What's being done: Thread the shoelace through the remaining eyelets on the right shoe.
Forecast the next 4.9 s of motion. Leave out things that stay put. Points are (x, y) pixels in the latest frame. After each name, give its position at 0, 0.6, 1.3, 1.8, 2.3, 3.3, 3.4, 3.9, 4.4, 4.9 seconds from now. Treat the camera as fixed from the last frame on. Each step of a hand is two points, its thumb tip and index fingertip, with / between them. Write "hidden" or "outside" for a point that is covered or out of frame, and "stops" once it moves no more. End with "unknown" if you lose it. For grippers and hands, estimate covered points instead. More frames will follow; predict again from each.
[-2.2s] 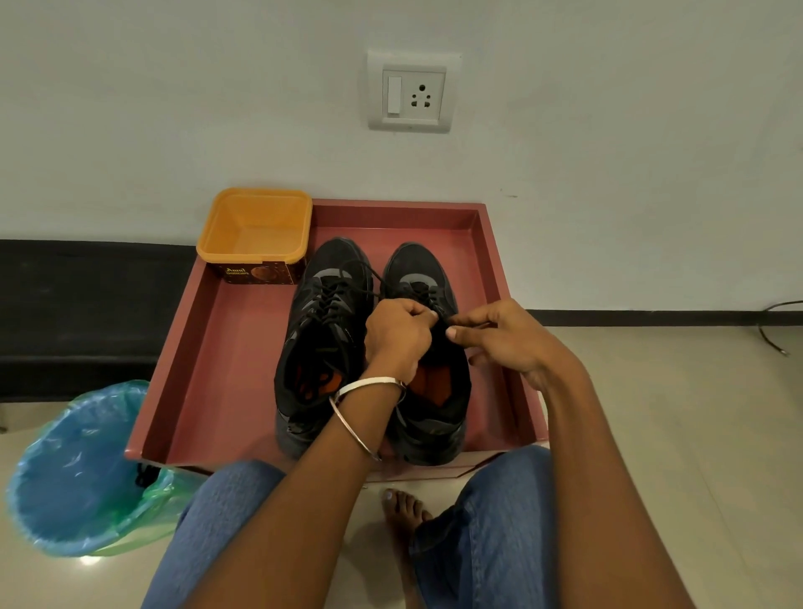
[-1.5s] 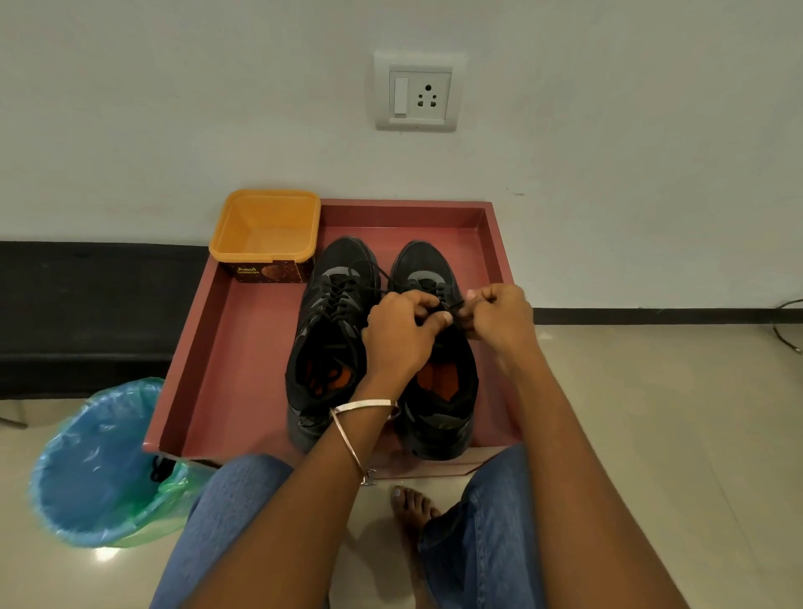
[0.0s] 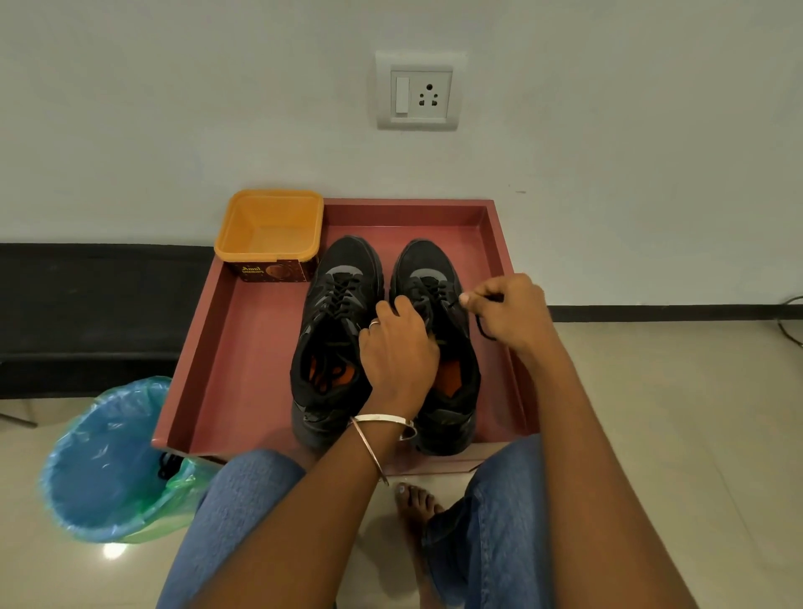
black shoelace: (459, 303) (481, 339) (437, 310) (435, 313) (429, 309) (402, 286) (388, 274) (434, 306) (388, 263) (420, 299)
left hand: (427, 327)/(402, 306) (447, 328)/(412, 299) (440, 320)/(420, 304) (433, 318)/(422, 305) (421, 306)/(424, 312) (349, 231)/(359, 251) (294, 196)/(317, 207) (425, 304)/(419, 311) (308, 169)/(334, 189) (411, 268)/(391, 312)
right hand: (462, 292)/(463, 303) (534, 288)/(541, 262) (442, 302)/(443, 304) (443, 307)/(445, 312) (437, 306)/(436, 316) (461, 349)/(477, 347) stops

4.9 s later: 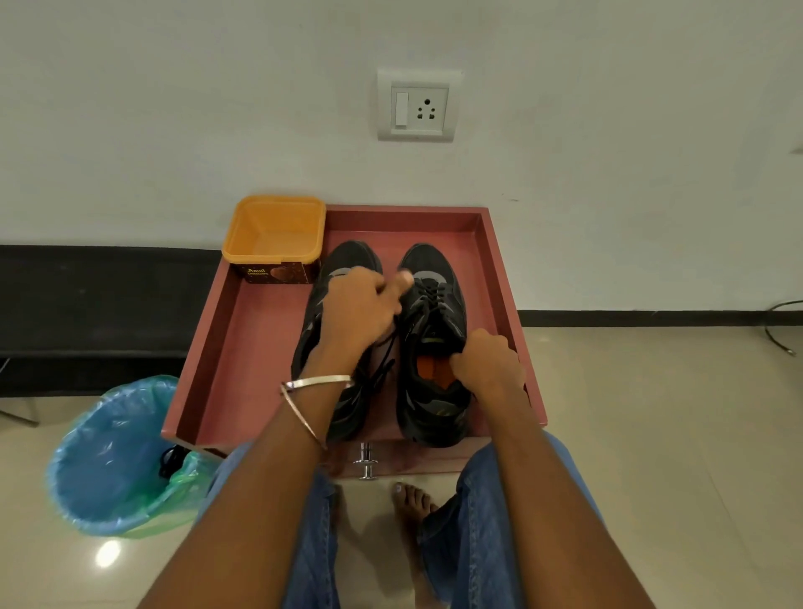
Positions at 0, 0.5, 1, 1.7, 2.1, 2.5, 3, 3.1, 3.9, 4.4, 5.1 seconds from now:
black shoelace: (417, 299) (425, 304) (422, 306) (407, 283) (424, 252) (438, 291) (442, 296) (447, 298) (444, 300) (441, 310) (446, 313)
left hand: (408, 269)/(389, 311) (415, 300)/(395, 326) (404, 307)/(403, 323) (397, 213)/(415, 222) (345, 213)/(367, 221) (405, 287)/(402, 291) (426, 290)/(425, 283) (439, 301)/(441, 279) (435, 301)/(447, 269) (438, 304)/(438, 306) (439, 311)/(441, 312)
right hand: (457, 350)/(468, 347) (456, 352)/(466, 349) (456, 352)/(464, 350) (416, 294)/(421, 277) (476, 274)/(465, 285) (492, 279)/(471, 292) (461, 286)/(455, 300) (458, 285)/(451, 298) (455, 294)/(454, 292) (438, 320)/(451, 307) (447, 322)/(445, 311)

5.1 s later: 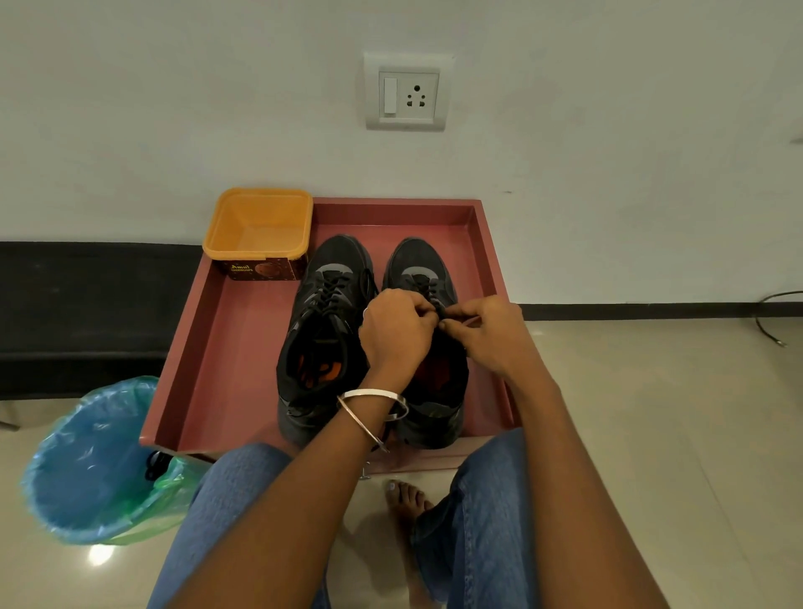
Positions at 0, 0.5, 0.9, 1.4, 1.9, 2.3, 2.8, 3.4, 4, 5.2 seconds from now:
black shoelace: (439, 310) (437, 308) (458, 300) (440, 305) (484, 301) (444, 305) (466, 317) (427, 308) (421, 310) (416, 312)
left hand: (432, 309)/(434, 309) (438, 313)/(430, 311) (432, 328)/(406, 309) (425, 327)/(394, 319) (425, 327)/(393, 320) (422, 327)/(393, 317) (429, 328)/(396, 313) (426, 317)/(416, 305) (418, 318)/(412, 308) (406, 313)/(408, 315)
right hand: (440, 320)/(438, 308) (442, 300)/(442, 318) (513, 267)/(499, 282) (452, 307)/(460, 325) (613, 220)/(596, 234) (459, 294)/(465, 316) (513, 294)/(528, 284) (430, 313)/(431, 313) (421, 320)/(420, 318) (411, 325)/(420, 309)

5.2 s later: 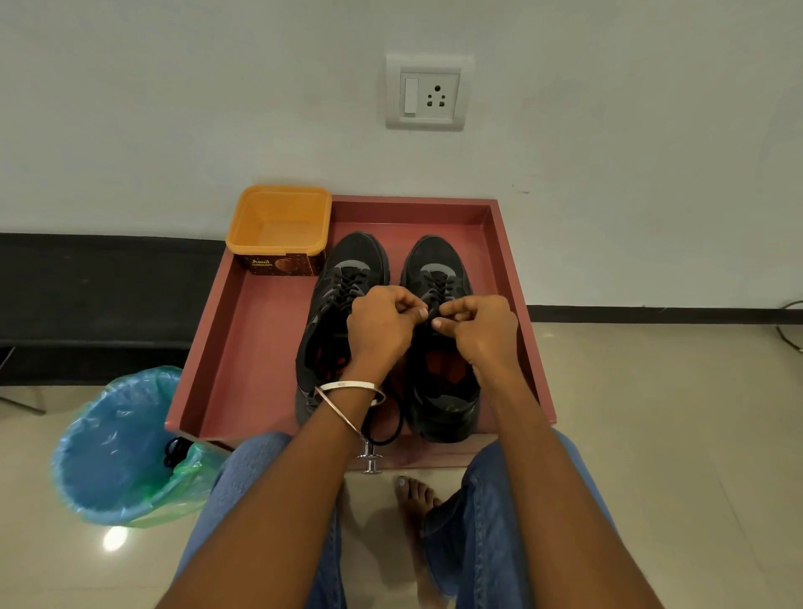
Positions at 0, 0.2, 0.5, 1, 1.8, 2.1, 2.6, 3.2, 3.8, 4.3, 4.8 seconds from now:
black shoelace: (432, 309) (431, 302) (402, 286) (435, 306) (426, 301) (431, 302) (432, 299) (431, 303) (422, 298) (427, 242) (440, 290)
left hand: (422, 310)/(424, 311) (403, 302)/(411, 307) (310, 218)/(327, 218) (429, 314)/(422, 308) (428, 282)/(413, 277) (411, 305)/(402, 317) (388, 278)/(373, 277) (414, 307)/(405, 321) (420, 254)/(427, 260) (371, 220)/(374, 205) (402, 285)/(399, 270)
right hand: (427, 322)/(435, 306) (451, 344)/(488, 308) (451, 347)/(499, 358) (447, 354)/(480, 357) (454, 348)/(469, 347) (465, 349)/(469, 347) (466, 351)/(470, 347) (466, 349)/(469, 346) (443, 302)/(455, 295) (474, 267)/(461, 276) (471, 284)/(460, 281)

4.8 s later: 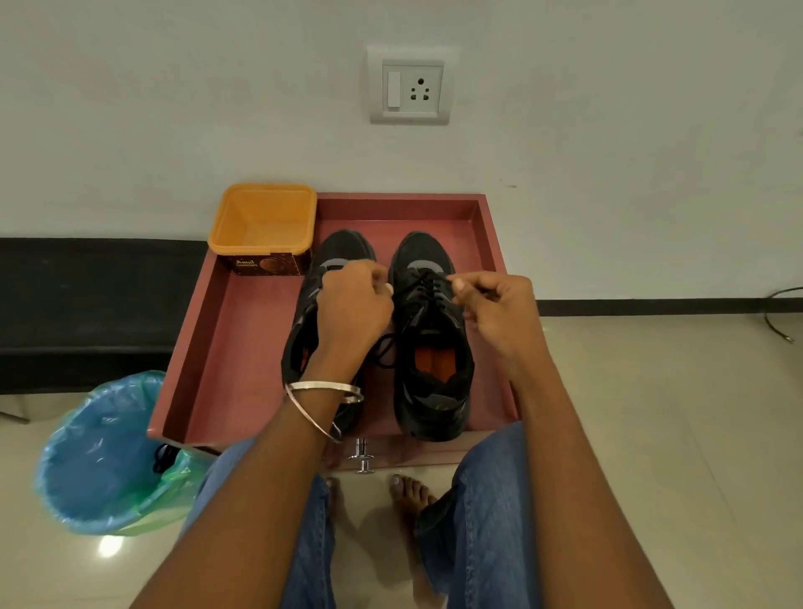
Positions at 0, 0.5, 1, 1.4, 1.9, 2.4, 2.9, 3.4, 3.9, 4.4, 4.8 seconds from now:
black shoelace: (427, 288) (450, 293) (440, 308) (445, 309) (443, 307) (447, 308) (482, 299) (459, 301) (470, 323) (460, 315) (434, 302)
left hand: (388, 284)/(385, 268) (447, 297)/(451, 269) (433, 302)/(432, 303) (439, 312)/(435, 308) (439, 313)/(432, 316) (444, 312)/(435, 313) (431, 327)/(405, 290) (430, 329)/(396, 288) (434, 325)/(400, 300) (436, 323)/(406, 303) (410, 307)/(414, 308)
right hand: (458, 281)/(447, 278) (452, 283)/(453, 287) (438, 323)/(451, 308) (451, 318)/(449, 303) (447, 323)/(448, 306) (453, 309)/(448, 311) (575, 275)/(562, 270) (469, 295)/(466, 303) (490, 272)/(483, 283) (466, 323)/(471, 325) (459, 312)/(458, 317)

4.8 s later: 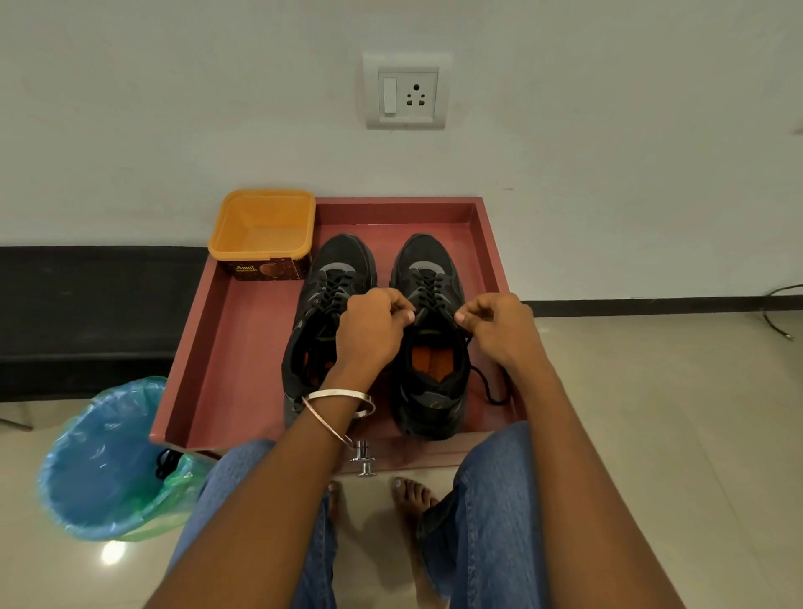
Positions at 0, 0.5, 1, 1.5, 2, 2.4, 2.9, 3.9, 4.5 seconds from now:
black shoelace: (432, 304) (432, 298) (436, 297) (432, 299) (431, 299) (430, 297) (429, 294) (429, 290) (429, 287)
left hand: (409, 309)/(412, 311) (410, 295)/(418, 293) (423, 293)/(427, 296) (421, 300)/(425, 297) (406, 286)/(419, 290) (421, 295)/(429, 293) (412, 289)/(418, 290) (415, 281)/(422, 285) (416, 280)/(421, 279)
right hand: (457, 313)/(456, 319) (456, 298)/(443, 290) (449, 298)/(440, 300) (436, 304)/(434, 299) (454, 291)/(440, 295) (443, 297)/(432, 295) (444, 294)/(437, 292) (447, 287)/(435, 291) (445, 284)/(433, 280)

